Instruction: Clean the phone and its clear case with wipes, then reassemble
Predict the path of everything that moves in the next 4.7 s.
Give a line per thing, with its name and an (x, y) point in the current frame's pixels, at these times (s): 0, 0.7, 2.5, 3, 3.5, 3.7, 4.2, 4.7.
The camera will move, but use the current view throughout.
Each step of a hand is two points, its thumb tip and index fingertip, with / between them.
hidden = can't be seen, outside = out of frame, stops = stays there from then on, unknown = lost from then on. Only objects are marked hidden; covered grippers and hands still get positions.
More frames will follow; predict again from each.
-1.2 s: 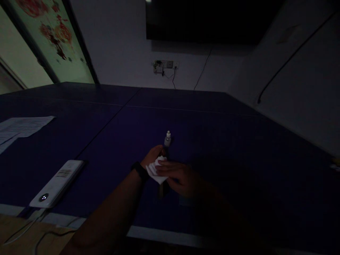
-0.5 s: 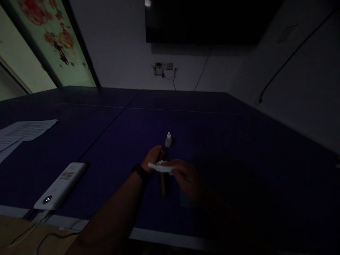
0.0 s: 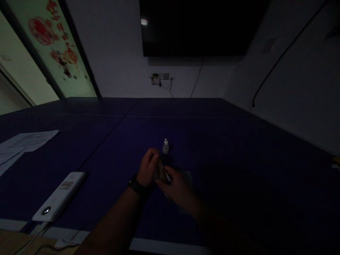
white folded wipe: (168, 177) (165, 163) (159, 164) (160, 159) (162, 158) (161, 162) (180, 150) (159, 163)
clear patterned phone case: (160, 172) (160, 163) hidden (162, 173) (164, 170) (163, 174) (161, 174) (159, 180)
left hand: (158, 153)/(159, 158) (164, 168)/(161, 148) (171, 184)/(172, 165) (172, 183)/(173, 165) (171, 183)/(171, 163) (171, 182)/(173, 166) (156, 153)/(157, 147) (160, 158)/(168, 163)
right hand: (155, 182)/(155, 174) (153, 187)/(159, 159) (166, 179)/(155, 165) (168, 172)/(157, 161) (169, 169)/(159, 157) (171, 174)/(160, 163) (185, 153)/(179, 157) (164, 175)/(154, 164)

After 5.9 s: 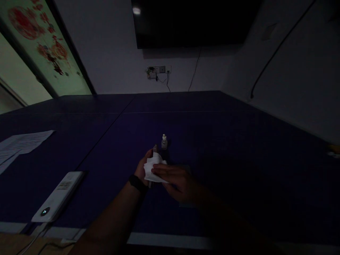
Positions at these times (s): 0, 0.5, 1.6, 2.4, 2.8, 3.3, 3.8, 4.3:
white folded wipe: (155, 169) (156, 165) (156, 170) (162, 161) (159, 164) (163, 164) (164, 161) (156, 166)
left hand: (155, 151)/(162, 151) (149, 149)/(155, 151) (146, 147)/(156, 145) (146, 148)/(154, 145) (147, 147)/(155, 145) (147, 147)/(155, 145) (146, 147)/(155, 145) (147, 149)/(155, 148)
right hand: (164, 180)/(150, 171) (161, 187)/(151, 170) (163, 179)/(151, 175) (166, 175)/(155, 168) (166, 176)/(154, 170) (166, 176)/(155, 172) (168, 168)/(157, 160) (160, 178)/(148, 173)

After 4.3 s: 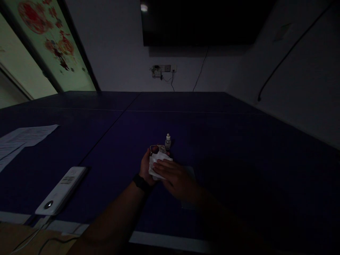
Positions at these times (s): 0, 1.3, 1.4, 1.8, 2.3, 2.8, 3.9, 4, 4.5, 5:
right hand: (163, 178)/(151, 172) (164, 184)/(151, 179) (164, 182)/(153, 179) (166, 180)/(153, 175) (166, 177)/(154, 170) (166, 182)/(153, 177) (166, 184)/(153, 180) (166, 184)/(153, 180) (166, 183)/(153, 178) (166, 181)/(153, 174)

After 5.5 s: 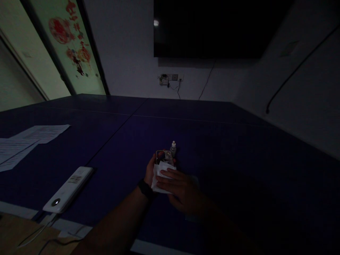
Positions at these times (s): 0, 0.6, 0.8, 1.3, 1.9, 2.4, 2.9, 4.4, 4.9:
white folded wipe: (163, 178) (165, 174) (165, 180) (165, 178) (163, 176) (165, 176) (168, 167) stops
clear patterned phone case: (164, 159) (164, 157) (164, 160) (164, 160) (164, 157) (165, 159) (164, 175) stops
right hand: (170, 191)/(157, 185) (171, 190)/(158, 183) (172, 193)/(158, 189) (172, 192)/(158, 187) (171, 189)/(157, 182) (172, 189)/(159, 184) (173, 182)/(161, 172) stops

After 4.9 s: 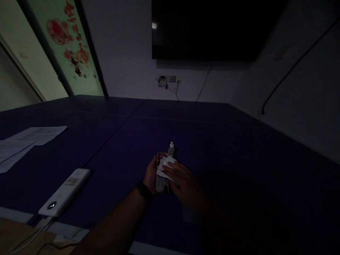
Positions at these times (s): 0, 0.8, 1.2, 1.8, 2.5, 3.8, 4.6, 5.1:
white folded wipe: (166, 168) (166, 168) (166, 167) (166, 166) (167, 170) (163, 181) (164, 173) (170, 173)
clear patterned phone case: (162, 176) (162, 176) (162, 177) (163, 178) (164, 179) (162, 162) (160, 161) (160, 168)
right hand: (171, 180)/(159, 171) (171, 181)/(159, 170) (170, 180)/(158, 170) (170, 179)/(159, 168) (171, 183)/(158, 174) (171, 191)/(156, 186) (170, 190)/(156, 183) (176, 188)/(163, 181)

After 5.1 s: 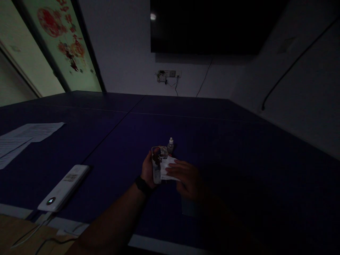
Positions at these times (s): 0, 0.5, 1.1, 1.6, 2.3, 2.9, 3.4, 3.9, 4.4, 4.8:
white folded wipe: (169, 169) (167, 168) (169, 169) (163, 174) (184, 149) (170, 158) (175, 156) (174, 154) (169, 159) (168, 160)
clear patterned phone case: (159, 164) (158, 164) (159, 164) (160, 157) (166, 171) (166, 173) (167, 171) (168, 175) (167, 179) (167, 180)
left hand: (153, 149)/(163, 148) (151, 150)/(161, 148) (152, 149)/(161, 148) (152, 149)/(162, 148) (162, 153)/(176, 157) (163, 153)/(177, 156) (163, 153)/(177, 155) (165, 154)/(178, 158) (167, 158)/(178, 161) (166, 160)/(176, 161)
right hand: (175, 183)/(162, 176) (174, 182)/(161, 177) (175, 183)/(161, 177) (175, 186)/(160, 180) (187, 157)/(181, 153) (177, 168)/(166, 159) (178, 167)/(168, 156) (176, 166)/(168, 155) (173, 171)/(161, 160) (171, 173)/(159, 162)

